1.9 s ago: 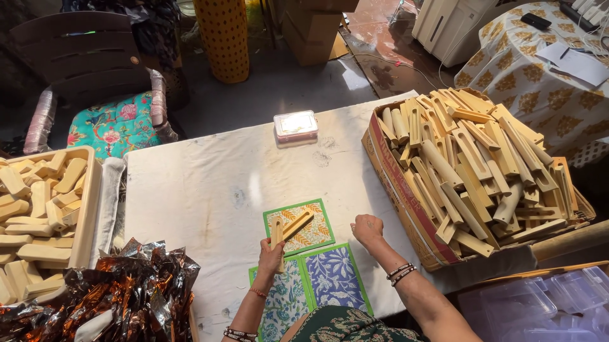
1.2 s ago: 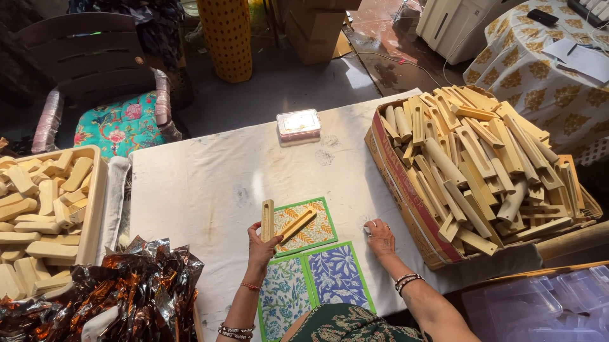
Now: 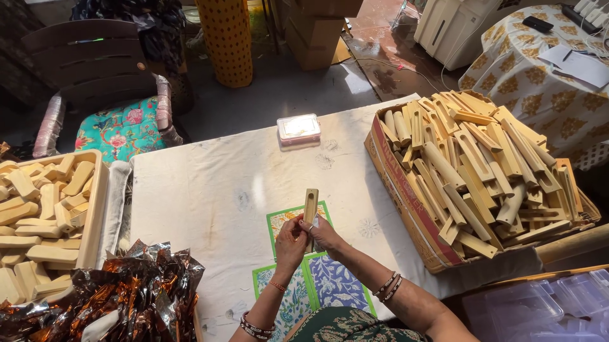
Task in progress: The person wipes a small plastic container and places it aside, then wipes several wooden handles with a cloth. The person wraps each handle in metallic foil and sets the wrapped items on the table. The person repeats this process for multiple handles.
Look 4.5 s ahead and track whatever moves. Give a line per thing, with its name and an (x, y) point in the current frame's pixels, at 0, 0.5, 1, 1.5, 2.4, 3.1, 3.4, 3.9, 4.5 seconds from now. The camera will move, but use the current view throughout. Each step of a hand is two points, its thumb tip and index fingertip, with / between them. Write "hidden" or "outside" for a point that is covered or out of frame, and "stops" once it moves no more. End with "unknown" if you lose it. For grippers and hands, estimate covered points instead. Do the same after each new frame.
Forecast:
slotted wooden handle: (310, 216) (307, 244) (299, 234) (311, 211) (290, 201) (307, 207) (303, 207) (303, 206) (296, 220)
slotted wooden handle: (296, 222) (296, 222) (300, 224) (324, 210) (303, 200) (320, 206) (315, 207) (310, 206) (298, 224)
white wiping cloth: (309, 226) (315, 240) (337, 223) (318, 226) (366, 227) (377, 237) stops
left hand: (305, 227)/(303, 216) (302, 254)/(295, 242) (292, 244)/(285, 232) (310, 227)/(315, 239) (297, 219)/(295, 230) (308, 217)/(301, 203) (294, 213)/(299, 203) (304, 216)/(303, 202) (292, 219)/(281, 211)
right hand: (301, 219)/(299, 217) (317, 254)/(317, 246) (331, 227)/(339, 228) (322, 218)/(321, 215) (359, 233)/(369, 216) (316, 209)/(311, 202) (311, 215)/(304, 204) (309, 216)/(310, 196) (307, 231)/(303, 211)

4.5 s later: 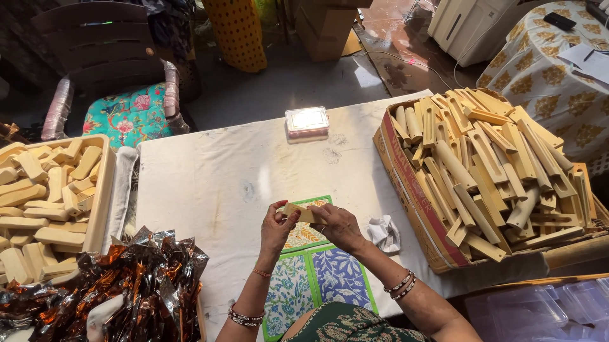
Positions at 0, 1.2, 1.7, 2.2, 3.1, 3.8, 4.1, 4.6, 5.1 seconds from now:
slotted wooden handle: (303, 214) (312, 231) stops
slotted wooden handle: (304, 218) (312, 237) stops
white stone weight: (104, 314) (104, 314) (104, 314) (104, 314) (104, 314) (104, 314) (114, 307) (130, 291) (120, 289)
left hand: (299, 212)/(288, 203) (294, 245)/(287, 228) (300, 265)/(282, 243) (304, 271)/(286, 249) (142, 312)/(138, 307) (133, 318)/(124, 316) (127, 316)/(105, 308) (141, 303)/(111, 296) (157, 297)/(125, 298)
right hand: (313, 225)/(311, 205) (325, 231)/(338, 220) (330, 238)/(343, 220) (338, 243)/(343, 223) (325, 222)/(328, 210) (146, 275)/(144, 275) (129, 286)/(120, 284) (143, 303)/(133, 301) (145, 287)/(132, 292)

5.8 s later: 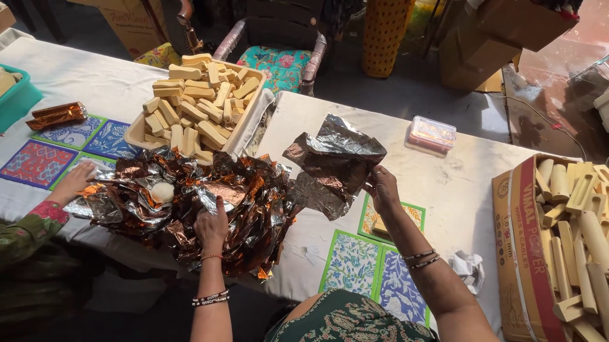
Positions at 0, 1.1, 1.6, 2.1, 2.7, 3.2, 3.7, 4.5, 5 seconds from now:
copper and silver foil sheet: (333, 166) (371, 223) (374, 226) (370, 234) (364, 230) (376, 222) (382, 225) (391, 236) (415, 215)
white stone weight: hidden (211, 194) (214, 191) (220, 196) (223, 202) (222, 199) (219, 206) stops
left hand: (217, 200)/(215, 223) (223, 211)/(191, 188) (221, 207)/(202, 188) (222, 208)/(207, 188) (232, 212)/(214, 194) (234, 207)/(219, 195) (371, 238)/(370, 216) (358, 225)/(364, 220) (349, 239)/(345, 225)
right hand: (372, 164)/(366, 166) (406, 221)/(403, 226) (408, 229)/(404, 230) (403, 231)/(398, 233) (398, 229)/(395, 232) (410, 229)/(408, 233) (407, 222)/(408, 221) (417, 234)/(411, 234) (435, 225)/(432, 224)

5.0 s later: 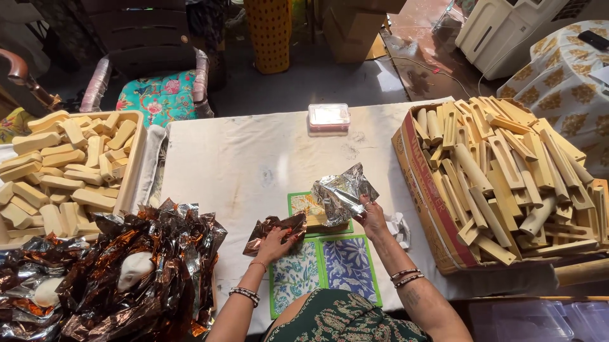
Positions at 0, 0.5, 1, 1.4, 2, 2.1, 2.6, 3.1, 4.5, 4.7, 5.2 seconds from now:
slotted wooden handle: (326, 223) (326, 223) (326, 223) (326, 223) (326, 220) (326, 219) (351, 189) (315, 212) (307, 223) (310, 221) hidden
slotted wooden handle: (326, 229) (326, 229) (326, 229) (326, 229) (326, 227) (325, 226) (346, 193) (313, 218) (307, 229) (310, 227) hidden
copper and silver foil sheet: (344, 194) (320, 188) (333, 190) (320, 197) (288, 204) (288, 206) (310, 211) (304, 217) (303, 208) (304, 208) (303, 213)
copper foil sheet: (276, 234) (277, 230) (258, 240) (287, 241) stops
left hand: (295, 240)/(288, 227) (287, 214)/(281, 209) (278, 241)/(278, 238) (287, 227)/(277, 213) (276, 211)/(276, 211) (276, 209)/(274, 209) (308, 222)/(289, 204) (280, 235)/(274, 207) (297, 228)/(296, 226) (296, 225)/(294, 223) (285, 220)/(284, 210)
right hand: (362, 197)/(361, 196) (343, 188)/(340, 190) (356, 189)/(355, 191) (338, 196)/(335, 198) (338, 229)/(332, 213) (341, 225)/(336, 212) (352, 206)/(359, 192) (325, 225)/(325, 215) (316, 230)/(312, 217) (316, 238)/(316, 219) (322, 224)/(319, 218)

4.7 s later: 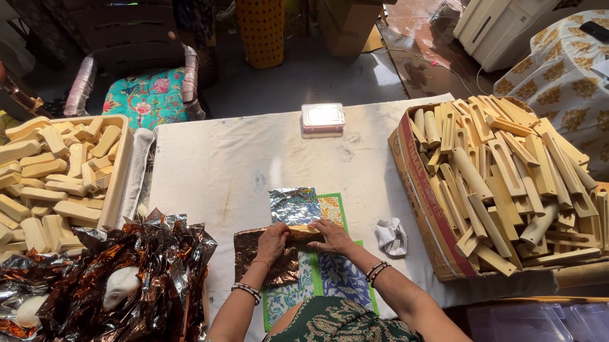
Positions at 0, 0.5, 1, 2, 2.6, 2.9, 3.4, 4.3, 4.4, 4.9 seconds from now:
copper and silver foil sheet: (296, 214) (295, 218) (297, 219) (296, 220) (295, 224) (297, 227) stops
left hand: (288, 231)/(286, 230) (277, 226)/(275, 216) (286, 241)/(286, 224) (285, 232)/(283, 227) (286, 249)/(281, 229) (282, 242)/(280, 229) (283, 230)/(282, 218) (283, 228)/(280, 222) (284, 227)/(283, 222) (281, 231)/(281, 220)
right hand: (309, 245)/(308, 225) (315, 229)/(312, 223) (311, 227)/(316, 229) (312, 227)/(309, 223) (312, 239)/(314, 223) (314, 234)/(315, 225) (317, 222)/(318, 218) (317, 226)/(320, 225) (317, 225)/(319, 222) (316, 234)/(313, 221)

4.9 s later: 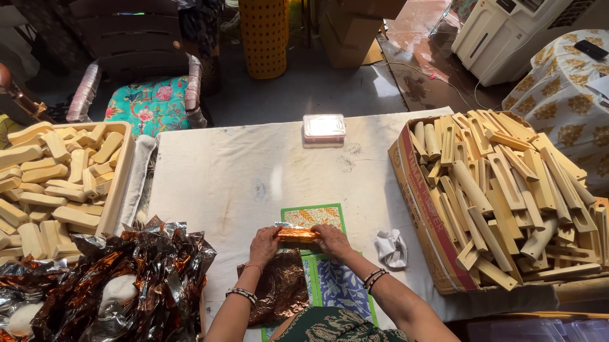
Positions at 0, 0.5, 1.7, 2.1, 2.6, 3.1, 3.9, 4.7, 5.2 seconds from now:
copper and silver foil sheet: (298, 235) (301, 203) (305, 209) (310, 205) (314, 210) (359, 185) (380, 196) (386, 198) (386, 198)
left hand: (280, 238)/(280, 227) (298, 210)/(301, 202) (283, 204)/(285, 189) (285, 199)/(287, 196) (291, 202)/(292, 199) (277, 216)/(273, 209) (264, 251)/(263, 249) (273, 247)/(274, 242) (265, 251)/(265, 247)
right hand: (315, 241)/(312, 228) (325, 213)/(313, 218) (332, 220)/(324, 206) (335, 218)/(328, 203) (343, 215)/(337, 201) (372, 198)/(368, 196) (391, 209)/(397, 212) (413, 191)/(415, 186) (420, 160)/(422, 148)

